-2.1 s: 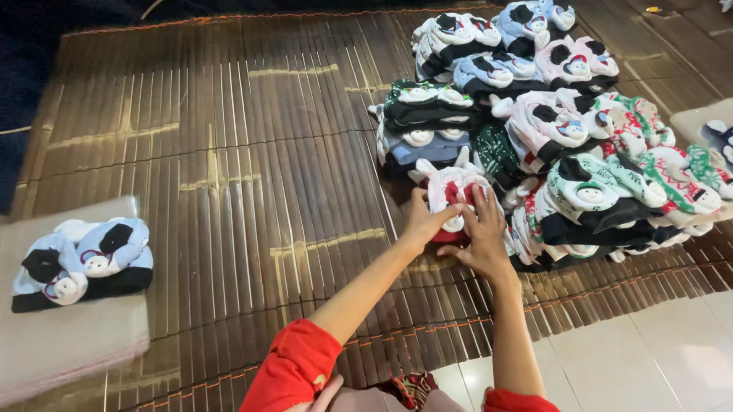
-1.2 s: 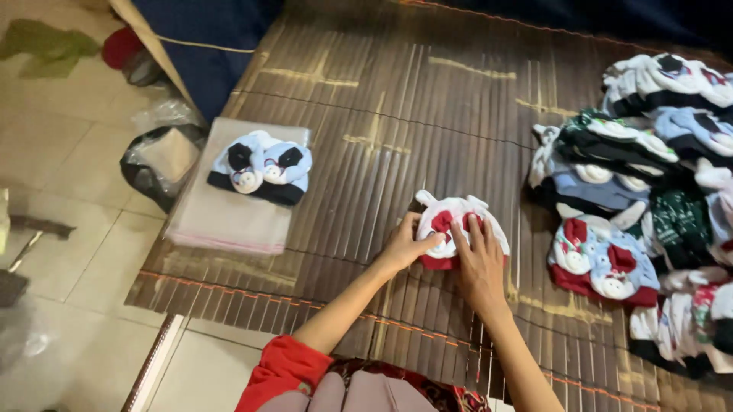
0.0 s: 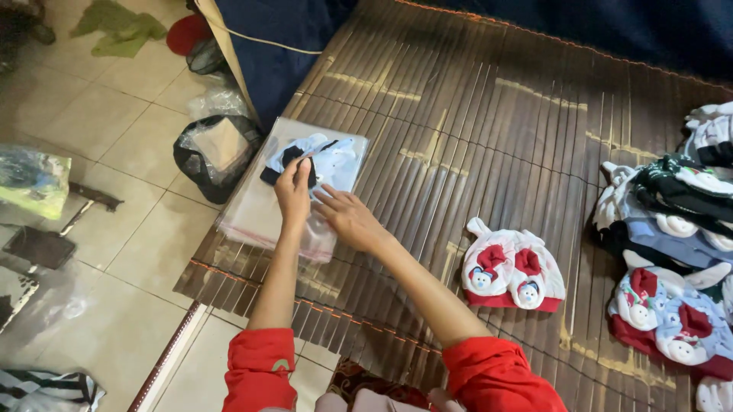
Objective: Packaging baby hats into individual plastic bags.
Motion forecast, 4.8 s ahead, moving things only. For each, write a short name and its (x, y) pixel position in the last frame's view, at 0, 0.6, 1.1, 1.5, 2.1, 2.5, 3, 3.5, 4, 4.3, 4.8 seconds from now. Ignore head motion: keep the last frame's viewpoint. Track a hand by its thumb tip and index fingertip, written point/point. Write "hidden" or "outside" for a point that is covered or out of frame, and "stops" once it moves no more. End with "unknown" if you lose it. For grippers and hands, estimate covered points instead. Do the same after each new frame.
pale pink baby hat with red brim: (512, 265) (512, 265) (512, 265) (512, 265) (504, 267) (558, 271) (566, 268) (568, 263) (579, 259) (593, 260) (593, 264)
pink snowman bootie with red cuff: (486, 270) (486, 270) (486, 270) (486, 270) (490, 274) (548, 277) (597, 269) stops
pink snowman bootie with red cuff: (528, 279) (528, 279) (528, 279) (528, 279) (533, 286) (586, 291) (604, 285) (666, 313) (629, 293) hidden hidden
clear plastic bag: hidden (304, 219) (372, 221) (422, 233) (436, 228) (445, 234) stops
light blue and black baby hat set with booties: (309, 162) (315, 172) (310, 169) (311, 178) stops
left hand: (309, 160)/(312, 156) (338, 196)/(329, 170) (302, 198)/(324, 172) (322, 213)/(339, 178) (413, 255)/(414, 231) (402, 249)/(417, 228) (556, 330)/(570, 295) (571, 277)/(567, 276) (577, 262)/(574, 261) (610, 274)/(609, 271) (560, 290)/(595, 279)
right hand: (326, 219)/(312, 203) (327, 207)/(335, 211) (383, 209)/(383, 215) (466, 231)/(462, 227) (520, 272)/(545, 250) (576, 279)/(610, 253) (593, 305)/(597, 287) (672, 325)/(668, 325) (587, 300)/(585, 301) (591, 296)/(589, 280) (589, 297)/(582, 294)

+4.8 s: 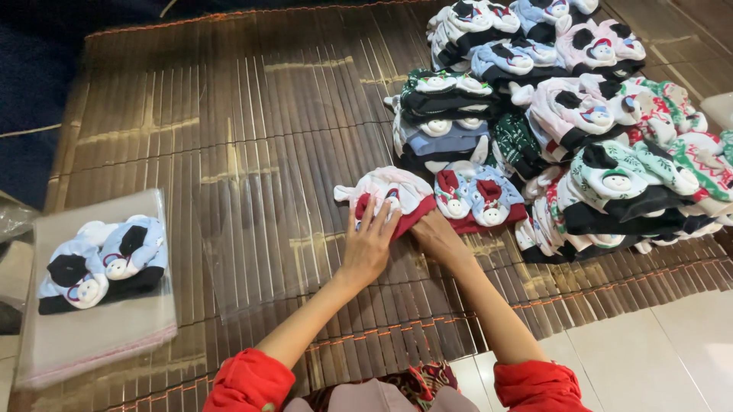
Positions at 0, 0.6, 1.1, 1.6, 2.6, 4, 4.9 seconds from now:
pale pink baby hat with red brim: (392, 198) (384, 205) (391, 204) (377, 207) (384, 201) (377, 208) (380, 210)
pink snowman bootie with red cuff: (364, 208) (364, 208) (360, 210) (388, 204) hidden hidden hidden
left hand: (385, 231)/(399, 209) (372, 238)/(382, 216) (371, 248)/(340, 221) (381, 241)/(379, 240) (361, 244)/(380, 227) (399, 240)/(393, 230) (400, 239)/(395, 239)
right hand: (403, 224)/(400, 225) (411, 241)/(402, 238) (356, 246)/(341, 221) (410, 209)/(410, 198) (370, 247)/(364, 236) (411, 231)/(409, 229) (417, 229)/(411, 233)

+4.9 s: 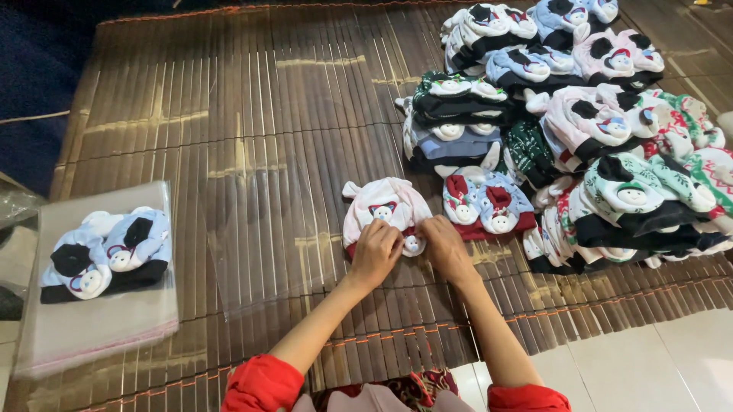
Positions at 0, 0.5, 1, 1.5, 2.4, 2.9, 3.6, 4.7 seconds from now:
left hand: (405, 240)/(400, 240) (384, 247)/(385, 229) (356, 240)/(364, 237) (365, 254)/(362, 246) (367, 254)/(365, 252) (356, 246)/(356, 226) (397, 241)/(396, 242) (396, 248)/(395, 243)
right hand: (423, 231)/(416, 234) (419, 229)/(418, 224) (375, 246)/(376, 246) (380, 243)/(376, 244) (380, 240)/(378, 241) (402, 237)/(396, 223) (420, 244)/(414, 235) (411, 244)/(410, 238)

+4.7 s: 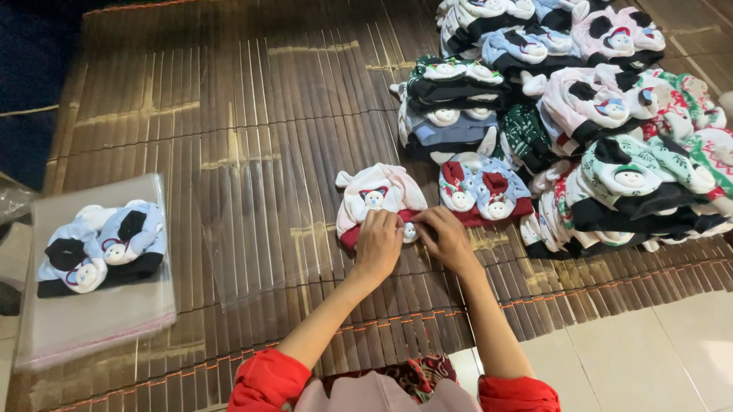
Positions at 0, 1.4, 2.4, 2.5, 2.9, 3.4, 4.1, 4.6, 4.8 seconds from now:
pale pink baby hat with red brim: (380, 198) (390, 198) (390, 198) (390, 198) (390, 198) (391, 196) (397, 199) (418, 199) (374, 213)
clear plastic bag: (266, 231) (238, 231) (251, 219) (254, 217) (258, 217) (278, 202) stops
left hand: (401, 232)/(401, 227) (169, 257)/(137, 244) (275, 259)/(270, 258) (287, 267)/(273, 253) (270, 261)/(272, 268) (276, 247)/(293, 223) (278, 247)/(296, 225) (284, 250)/(301, 225) (305, 250)/(312, 229)
right hand: (416, 228)/(416, 221) (301, 258)/(296, 253) (283, 255)/(295, 251) (285, 251)/(295, 248) (306, 231)/(313, 224) (354, 231)/(357, 219) (381, 238)/(396, 213) (412, 223)/(422, 214) (378, 251)/(382, 233)

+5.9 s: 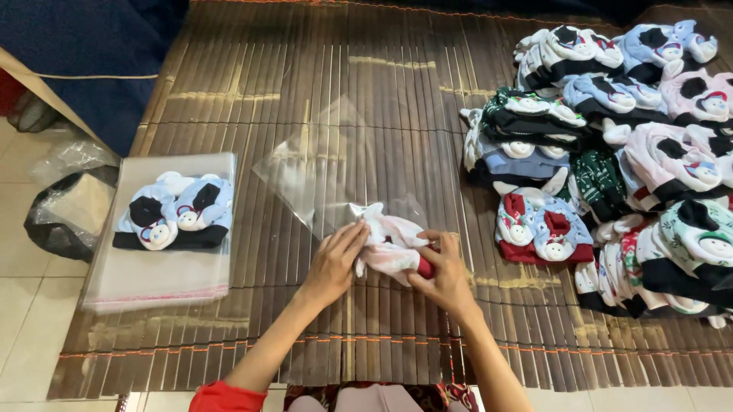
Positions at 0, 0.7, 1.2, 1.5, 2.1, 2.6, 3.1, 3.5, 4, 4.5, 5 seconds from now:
pale pink baby hat with red brim: (392, 243) (401, 229) (392, 239) (386, 241) (352, 213) (351, 210) (339, 194) stops
clear plastic bag: (338, 183) (351, 199) (368, 211) (363, 210) (336, 208) (337, 207) (342, 210) (341, 214) (337, 213) stops
left hand: (350, 260)/(370, 228) (381, 267)/(395, 225) (360, 273)/(356, 225) (359, 288)/(319, 247) (348, 277)/(318, 237) (337, 261)/(329, 231) (344, 273)/(337, 241) (344, 272)/(332, 242) (338, 275)/(329, 243) (351, 263)/(327, 235) (344, 259)/(325, 226)
right hand: (409, 274)/(413, 257) (406, 261)/(412, 249) (376, 293)/(400, 243) (388, 296)/(382, 256) (356, 263)/(340, 230) (349, 271)/(337, 238) (340, 244)/(327, 211) (352, 252)/(342, 225) (357, 251)/(359, 210) (350, 286)/(338, 241) (357, 260)/(370, 213)

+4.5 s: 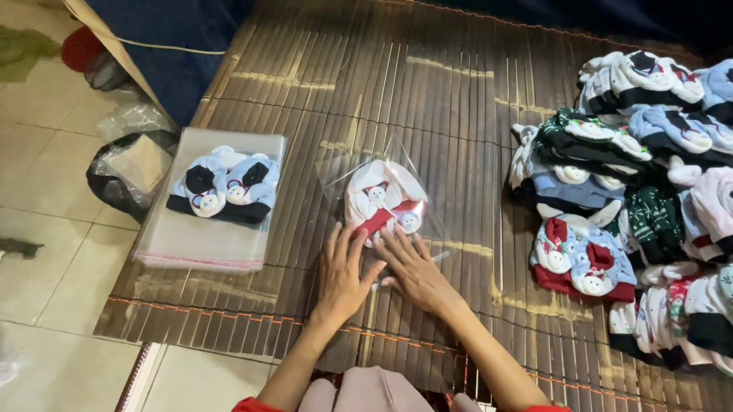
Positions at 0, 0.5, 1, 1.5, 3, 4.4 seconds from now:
pale pink baby hat with red brim: (385, 197) (385, 197) (385, 197) (385, 197) (402, 199) (319, 85)
pink snowman bootie with red cuff: hidden hidden hidden hidden (384, 224) (298, 119)
pink snowman bootie with red cuff: (409, 220) (409, 220) (409, 220) (409, 220) (418, 226) (329, 123)
clear plastic bag: (380, 209) (379, 209) (379, 209) (381, 211) (403, 201) (319, 82)
left hand: (385, 263)/(366, 231) (377, 257)/(364, 222) (377, 260)/(365, 223) (372, 264)/(346, 218) (345, 228)/(360, 230) (286, 101)/(270, 91)
right hand: (379, 285)/(374, 239) (390, 261)/(410, 216) (383, 266)/(393, 221) (422, 280)/(421, 272) (450, 231)/(439, 229) (339, 122)/(360, 113)

